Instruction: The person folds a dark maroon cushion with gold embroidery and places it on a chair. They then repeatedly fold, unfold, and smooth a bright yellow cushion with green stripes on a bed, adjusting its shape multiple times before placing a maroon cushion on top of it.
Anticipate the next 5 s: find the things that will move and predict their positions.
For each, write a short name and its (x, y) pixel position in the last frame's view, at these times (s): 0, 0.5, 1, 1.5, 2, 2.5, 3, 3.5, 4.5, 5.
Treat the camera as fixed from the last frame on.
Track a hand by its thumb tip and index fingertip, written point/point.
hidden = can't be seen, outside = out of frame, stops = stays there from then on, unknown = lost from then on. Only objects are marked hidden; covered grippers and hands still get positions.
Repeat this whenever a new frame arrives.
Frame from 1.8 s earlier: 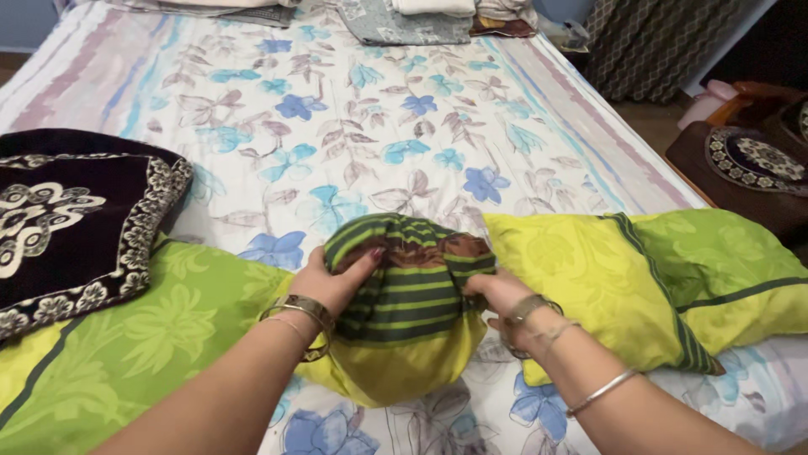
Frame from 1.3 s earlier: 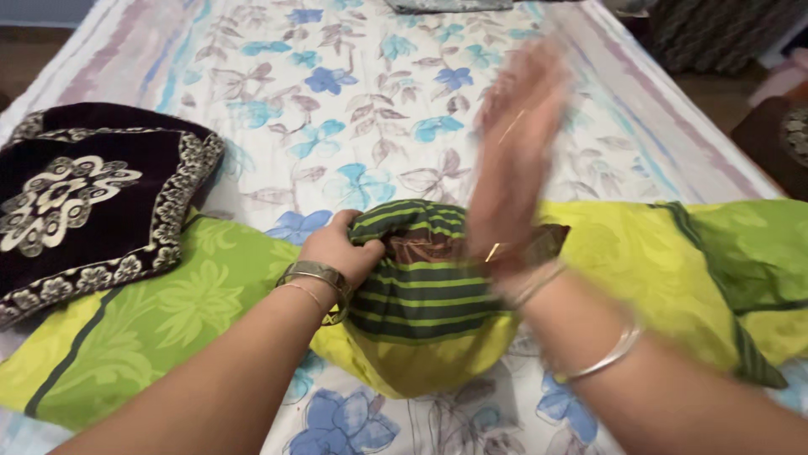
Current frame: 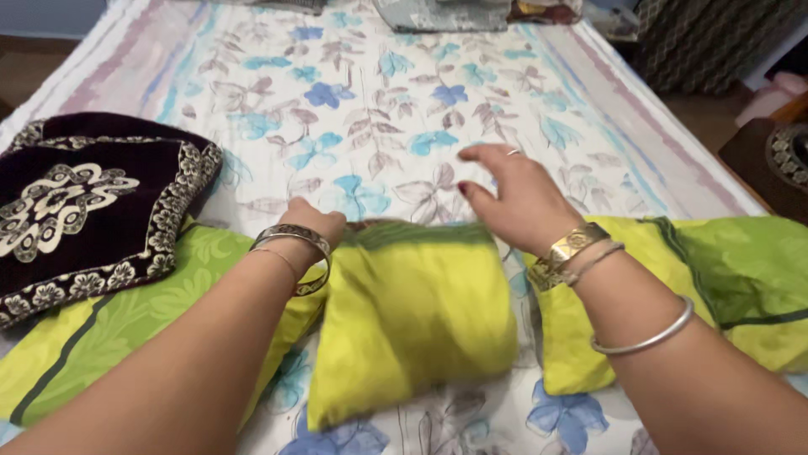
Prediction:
yellow cushion with green striped edge: (410, 316) (410, 292) (409, 270) (404, 303) (450, 288) (479, 242) (450, 284) (443, 286) (422, 246) (428, 299)
left hand: (341, 211)/(300, 195) (403, 255)/(381, 214) (394, 204)/(365, 157) (352, 295)/(304, 298) (405, 285)/(395, 303) (485, 156)/(492, 183) (401, 311)/(414, 239) (431, 301)/(419, 249) (328, 208)/(319, 240) (395, 179)/(357, 134)
right hand: (463, 185)/(464, 152) (436, 223)/(456, 175) (439, 205)/(467, 156) (438, 298)/(436, 265) (409, 410)/(410, 297) (510, 275)/(538, 197) (539, 254)/(527, 217) (439, 258)/(451, 224) (519, 172)/(517, 199) (512, 162)/(566, 114)

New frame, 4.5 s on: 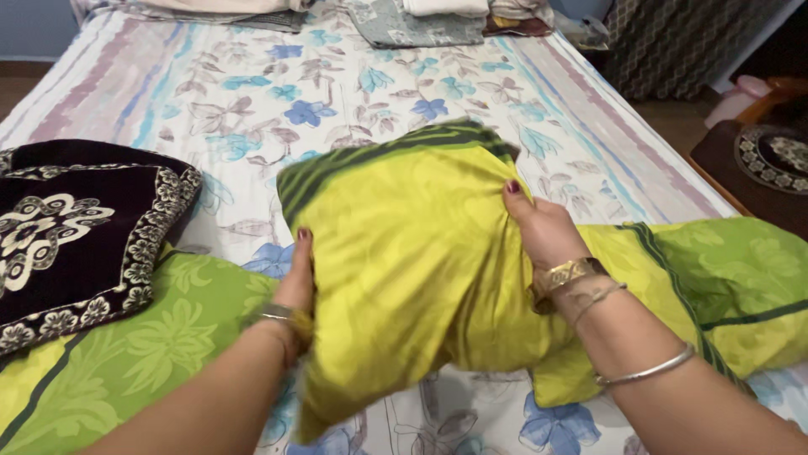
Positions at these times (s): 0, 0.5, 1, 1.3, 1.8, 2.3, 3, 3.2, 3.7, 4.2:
yellow cushion with green striped edge: (410, 272) (419, 326) (412, 319) (418, 309) (454, 314) (424, 301) (430, 326) (424, 317) (421, 280) (429, 330)
left hand: (314, 236)/(307, 265) (380, 205)/(340, 162) (371, 289)/(341, 278) (391, 288)/(351, 282) (445, 318)/(444, 273) (413, 322)/(386, 255) (365, 240)/(371, 272) (349, 263)/(357, 287) (325, 213)/(337, 229) (377, 362)/(382, 286)
right hand: (504, 194)/(503, 219) (496, 185)/(547, 138) (467, 276)/(479, 265) (479, 277)/(466, 290) (512, 319)/(508, 319) (424, 269)/(428, 233) (416, 302)/(415, 266) (413, 328)/(410, 272) (437, 220)/(459, 204) (536, 186)/(574, 136)

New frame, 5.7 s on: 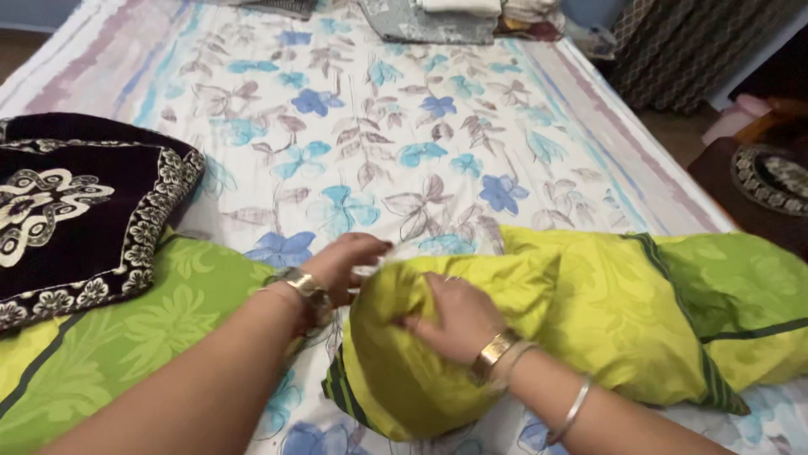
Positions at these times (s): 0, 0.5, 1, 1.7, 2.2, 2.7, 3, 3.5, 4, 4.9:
yellow cushion with green striped edge: (432, 339) (421, 314) (427, 345) (424, 324) (489, 325) (480, 367) (452, 374) (436, 323) (437, 334) (434, 326)
left hand: (387, 246)/(377, 239) (392, 321)/(383, 247) (406, 338)/(395, 303) (324, 297)/(336, 312) (293, 201)/(321, 236) (426, 278)/(401, 230) (419, 333)/(396, 304) (360, 294)/(349, 292) (369, 302)/(334, 295) (377, 313)/(356, 308)
right hand: (404, 314)/(422, 265) (560, 211)/(555, 198) (427, 334)/(433, 288) (482, 322)/(478, 298) (571, 226)/(568, 225) (550, 275)/(586, 247) (490, 328)/(507, 300) (533, 320)/(541, 303) (500, 305)/(503, 304) (422, 306)/(429, 277)

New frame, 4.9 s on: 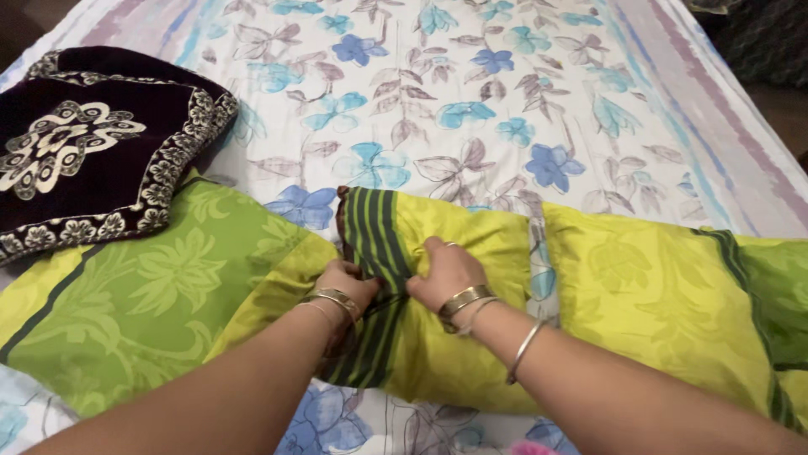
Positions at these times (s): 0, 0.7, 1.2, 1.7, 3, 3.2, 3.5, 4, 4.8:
yellow cushion with green striped edge: (429, 303) (452, 259) (449, 289) (456, 282) (355, 266) (326, 265) (304, 238) (334, 247) (439, 230)
left hand: (372, 282)/(354, 274) (462, 200)/(428, 176) (475, 301)/(424, 237) (443, 350)/(413, 250) (264, 303)/(277, 295) (224, 308)/(226, 303) (214, 223)/(218, 240) (342, 188)/(299, 178) (331, 169)/(345, 144)
right hand: (415, 282)/(428, 251) (497, 278)/(501, 258) (577, 105)/(574, 46) (517, 235)/(486, 224) (433, 272)/(430, 282) (409, 289)/(407, 294) (405, 297)/(403, 296) (434, 284)/(427, 283) (554, 178)/(535, 181)

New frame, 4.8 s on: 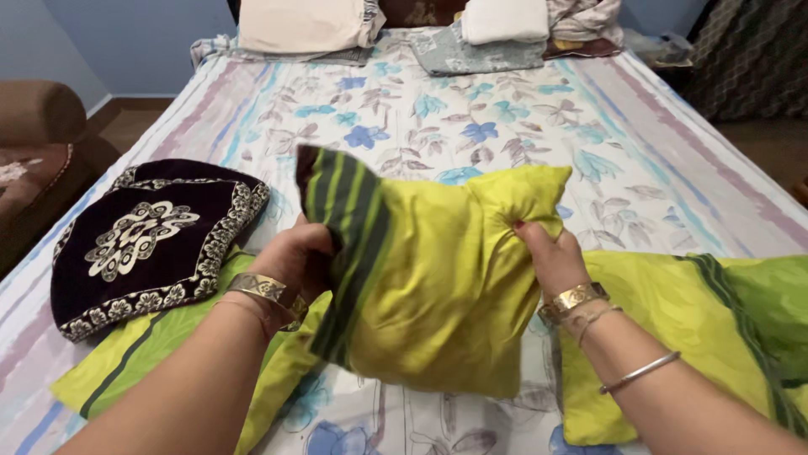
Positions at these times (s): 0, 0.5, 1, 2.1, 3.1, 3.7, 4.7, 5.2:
yellow cushion with green striped edge: (432, 276) (433, 326) (450, 341) (427, 338) (451, 330) (439, 289) (451, 318) (449, 332)
left hand: (338, 233)/(351, 214) (332, 292)/(330, 287) (346, 307)/(348, 267) (393, 361)/(385, 286) (475, 315)/(452, 241) (415, 147)/(427, 150) (413, 340)/(397, 267) (417, 340)/(394, 286)
right hand: (525, 225)/(514, 229) (555, 298)/(562, 293) (582, 296)/(591, 300) (551, 118)/(616, 69) (547, 301)/(540, 294) (580, 285)/(553, 291) (551, 248)/(583, 230) (427, 295)/(428, 272)

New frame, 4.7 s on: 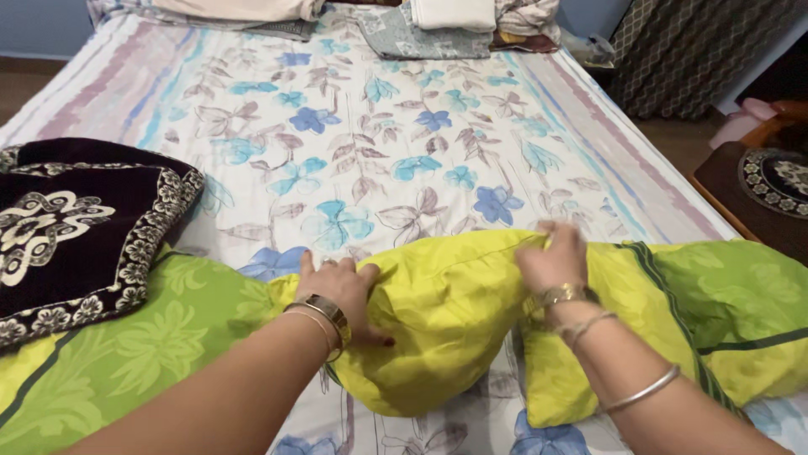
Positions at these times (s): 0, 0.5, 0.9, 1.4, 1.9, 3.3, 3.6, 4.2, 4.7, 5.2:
yellow cushion with green striped edge: (429, 318) (425, 332) (424, 322) (406, 333) (390, 315) (423, 318) (420, 308) (426, 310) (418, 311) (351, 333)
left hand: (395, 346)/(370, 269) (396, 344)/(366, 288) (372, 348)/(356, 301) (449, 317)/(392, 236) (454, 293)/(377, 232) (377, 270)/(349, 273) (362, 232)/(345, 239) (358, 265)/(335, 267) (325, 251)/(312, 258) (377, 306)/(331, 223)
right hand: (522, 243)/(549, 225) (398, 296)/(397, 271) (503, 249)/(499, 234) (508, 260)/(467, 271) (472, 303)/(457, 296) (510, 273)/(535, 249) (525, 111)/(554, 67) (441, 250)/(428, 246) (481, 280)/(505, 300) (390, 263)/(396, 267)

